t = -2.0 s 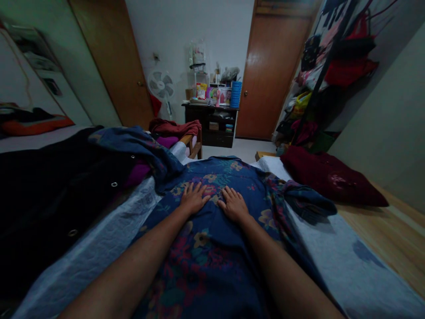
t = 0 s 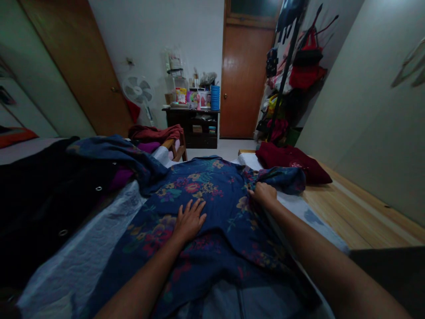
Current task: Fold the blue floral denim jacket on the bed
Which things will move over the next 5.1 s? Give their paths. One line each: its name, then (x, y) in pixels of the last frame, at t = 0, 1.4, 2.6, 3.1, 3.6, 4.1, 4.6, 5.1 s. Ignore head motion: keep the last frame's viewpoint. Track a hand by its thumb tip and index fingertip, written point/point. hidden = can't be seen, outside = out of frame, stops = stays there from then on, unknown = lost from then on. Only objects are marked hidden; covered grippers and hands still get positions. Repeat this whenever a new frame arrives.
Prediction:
blue floral denim jacket: (206, 210) (206, 213) hidden (207, 205) (204, 208) (201, 210) (198, 217) (196, 222)
left hand: (205, 215)/(206, 203) (244, 207)/(239, 192) (212, 194)/(207, 184) (211, 193)/(207, 185) (209, 213)/(207, 200) (203, 248)/(202, 228) (190, 310)/(195, 280) (178, 279)/(185, 277)
right hand: (251, 190)/(256, 189) (258, 183)/(261, 183) unknown

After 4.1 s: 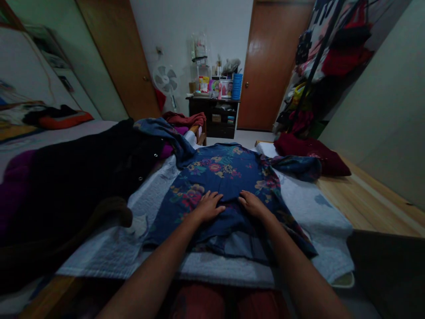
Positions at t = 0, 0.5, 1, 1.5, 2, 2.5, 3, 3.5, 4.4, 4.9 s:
left hand: (225, 208)/(223, 195) (216, 239)/(220, 224) (209, 219)/(213, 220) (197, 221)/(204, 218) (210, 242)/(217, 230) (212, 246)/(220, 244) (215, 254)/(222, 249) (220, 246)/(224, 243) (223, 237)/(234, 233) (228, 236)/(233, 239)
right hand: (239, 198)/(238, 194) (236, 234)/(231, 224) (231, 227)/(228, 223) (223, 251)/(221, 240) (225, 245)/(219, 239) (258, 228)/(254, 225) (291, 227)/(295, 226) (304, 221)/(302, 224) (312, 225)/(309, 235) (307, 219)/(301, 230)

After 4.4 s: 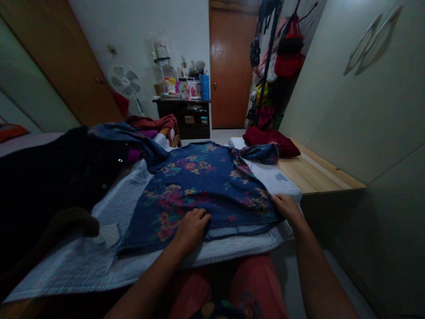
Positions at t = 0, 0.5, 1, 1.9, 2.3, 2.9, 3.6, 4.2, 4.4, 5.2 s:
left hand: (201, 225)/(211, 219) (206, 223)/(211, 225) (199, 238)/(209, 234) (214, 223)/(215, 225) (215, 224)/(215, 222) (214, 216)/(216, 206) (207, 209)/(209, 205) (211, 220)/(212, 200) (212, 225)/(214, 202) (196, 223)/(202, 208)
right hand: (271, 196)/(271, 205) (268, 193)/(266, 203) (267, 194)/(268, 203) (252, 171)/(255, 176) (249, 166)/(253, 167) (259, 182)/(258, 177) (241, 165)/(240, 162) (240, 166)/(242, 161) (230, 169)/(230, 161) (223, 184)/(226, 177)

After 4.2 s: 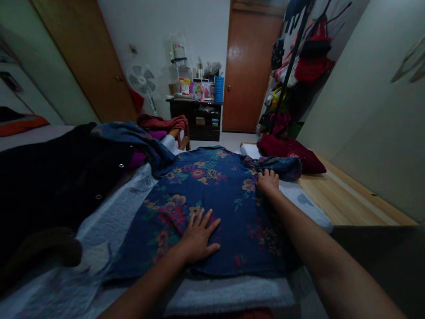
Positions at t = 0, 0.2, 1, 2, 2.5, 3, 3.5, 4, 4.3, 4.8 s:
left hand: (217, 248)/(220, 221) (219, 255)/(222, 224) (201, 253)/(208, 231) (124, 277)/(137, 249) (114, 274)/(130, 242) (110, 273)/(122, 263) (127, 275)/(145, 259) (155, 281)/(171, 259) (161, 279)/(173, 259) (159, 262)/(166, 256)
right hand: (255, 180)/(257, 174) (243, 183)/(243, 173) (233, 200)/(237, 191) (192, 249)/(194, 229) (195, 258)/(194, 235) (196, 270)/(191, 240) (196, 270)/(192, 241) (197, 263)/(194, 241) (205, 248)/(198, 235) (209, 247)/(202, 233)

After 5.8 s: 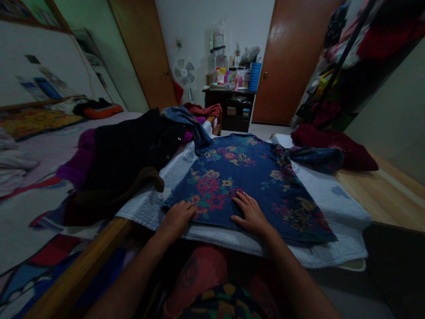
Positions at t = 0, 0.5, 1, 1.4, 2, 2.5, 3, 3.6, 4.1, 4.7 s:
left hand: (190, 214)/(195, 216) (174, 208)/(178, 210) (225, 212)/(227, 202) (232, 212)/(235, 202) (249, 225)/(251, 205) (248, 225)/(248, 202) (248, 225)/(247, 202) unknown

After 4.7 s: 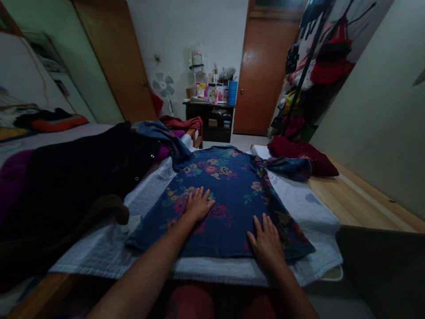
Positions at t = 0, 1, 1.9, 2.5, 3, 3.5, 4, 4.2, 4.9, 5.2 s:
left hand: (215, 201)/(209, 191) (205, 201)/(204, 191) (200, 186)/(197, 179) (215, 209)/(217, 198) (215, 210)/(219, 200) (221, 212)/(220, 200) (218, 211)/(219, 199) (219, 211)/(219, 199) (221, 186)/(222, 179) (218, 178)/(215, 172)

